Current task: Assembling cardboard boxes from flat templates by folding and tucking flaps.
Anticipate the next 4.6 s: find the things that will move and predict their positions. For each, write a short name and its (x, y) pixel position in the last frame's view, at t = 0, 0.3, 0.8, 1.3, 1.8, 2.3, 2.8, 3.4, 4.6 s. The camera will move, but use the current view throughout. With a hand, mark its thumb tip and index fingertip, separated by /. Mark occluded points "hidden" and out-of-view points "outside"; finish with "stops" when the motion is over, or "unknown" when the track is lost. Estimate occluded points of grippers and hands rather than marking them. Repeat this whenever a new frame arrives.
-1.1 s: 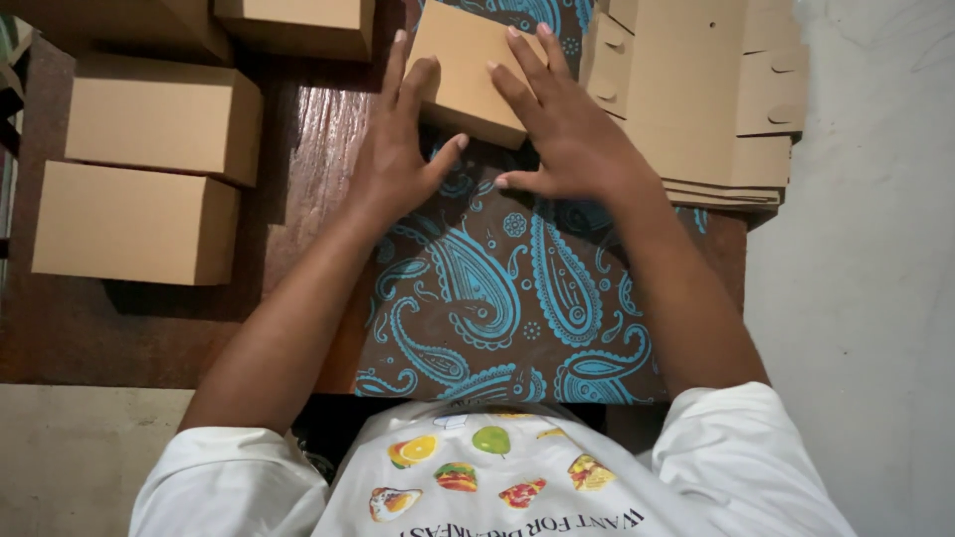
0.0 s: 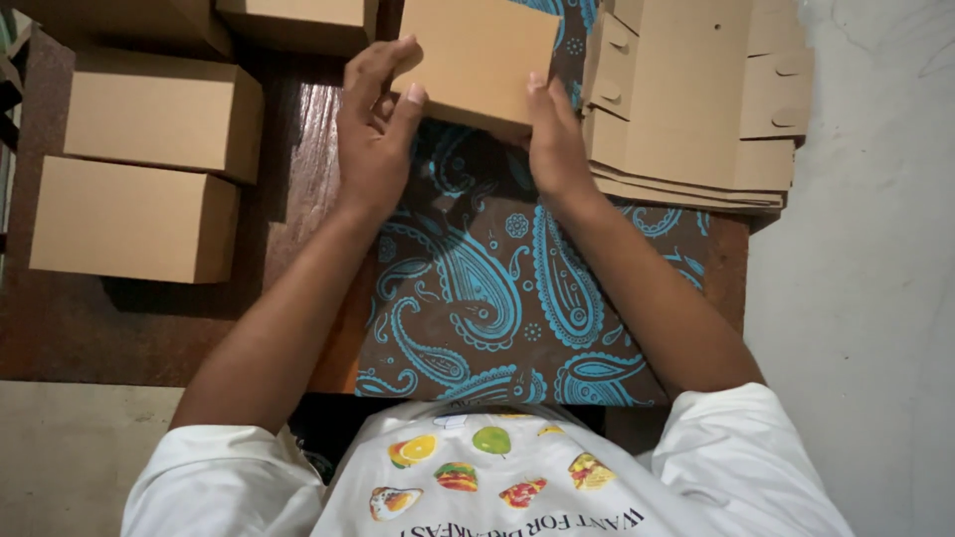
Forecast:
assembled brown cardboard box: (476, 60) (478, 31) (305, 14) (303, 6) stops
flat cardboard box template: (694, 85) (694, 85) (694, 85) (694, 85) (694, 85) (695, 87) (695, 81) (733, 68) (780, 88)
left hand: (417, 90)/(414, 44) (395, 77)/(341, 14) (427, 105)/(432, 112) (431, 102)/(437, 112) (439, 105)/(446, 112) (436, 103)/(444, 110) (436, 105)/(444, 112) (438, 106)/(447, 109) (587, 208)/(605, 145)
right hand: (536, 76)/(531, 71) (547, 44)/outside outside (470, 54)/outside (649, 190)/(651, 117) (651, 183)/(654, 139) (682, 147)/(669, 125) (787, 97)/(767, 113) (827, 100)/(806, 116)

